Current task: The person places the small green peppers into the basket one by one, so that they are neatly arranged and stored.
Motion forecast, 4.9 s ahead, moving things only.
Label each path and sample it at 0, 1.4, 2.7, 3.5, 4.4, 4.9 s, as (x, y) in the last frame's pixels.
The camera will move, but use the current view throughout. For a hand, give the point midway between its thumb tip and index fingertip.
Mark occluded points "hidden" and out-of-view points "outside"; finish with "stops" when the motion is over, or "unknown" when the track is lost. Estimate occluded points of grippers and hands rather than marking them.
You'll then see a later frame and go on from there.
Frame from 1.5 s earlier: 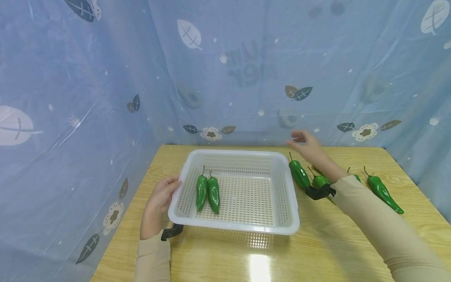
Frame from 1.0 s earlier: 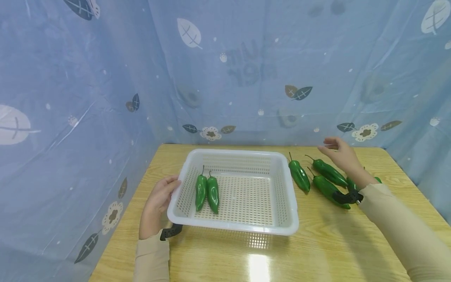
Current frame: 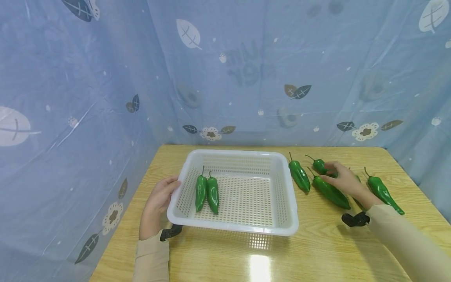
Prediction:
green pepper: (330, 193) (331, 192) (329, 195) (327, 193) (325, 177) (319, 169)
right hand: (325, 170) (318, 181) (316, 182) (318, 177) (318, 160) (311, 151)

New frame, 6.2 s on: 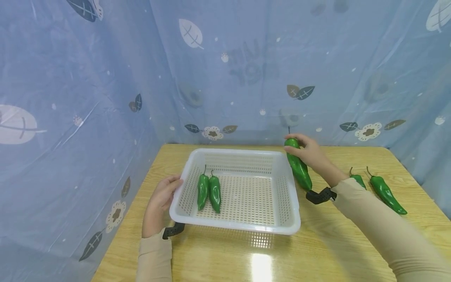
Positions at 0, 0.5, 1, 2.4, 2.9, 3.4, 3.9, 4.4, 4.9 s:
green pepper: (295, 157) (283, 159) (271, 164) (239, 178) (234, 181) (231, 186) (229, 189) (227, 193) (226, 193)
right hand: (287, 142) (274, 143) (260, 149) (229, 164) (225, 169) (221, 175) (220, 179) stops

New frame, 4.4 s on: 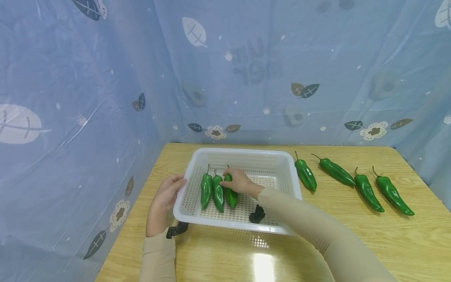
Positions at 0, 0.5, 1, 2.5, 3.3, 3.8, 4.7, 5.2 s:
right hand: (222, 180) (222, 178) (223, 173) (304, 125) (363, 146) (381, 158) (380, 177) (379, 178)

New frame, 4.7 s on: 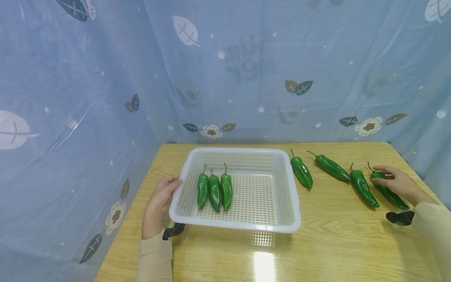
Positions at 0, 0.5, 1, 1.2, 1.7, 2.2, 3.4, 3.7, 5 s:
green pepper: (388, 190) (388, 191) (386, 191) (385, 190) (383, 190) (381, 186) (355, 168) (346, 164) (309, 156)
right hand: (376, 173) (374, 174) (373, 174) (372, 175) (372, 174) (370, 170) (343, 151) (335, 147) (299, 139)

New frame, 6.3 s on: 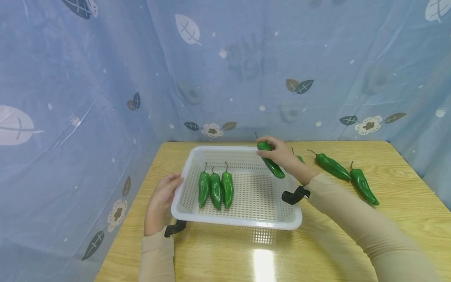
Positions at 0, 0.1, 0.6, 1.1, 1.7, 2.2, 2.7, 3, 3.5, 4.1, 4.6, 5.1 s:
green pepper: (270, 160) (267, 161) (254, 169) (248, 172) (243, 179) (242, 184) (239, 189) stops
right hand: (258, 147) (255, 148) (243, 155) (237, 160) (233, 170) (232, 174) (231, 178) (231, 178) (231, 178) (236, 166) (246, 150) (270, 131)

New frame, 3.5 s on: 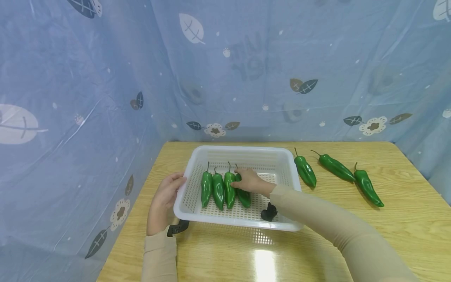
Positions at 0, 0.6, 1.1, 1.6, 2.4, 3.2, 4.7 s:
right hand: (233, 178) (239, 166) (248, 150) (273, 132) (322, 138) (358, 158) (356, 175)

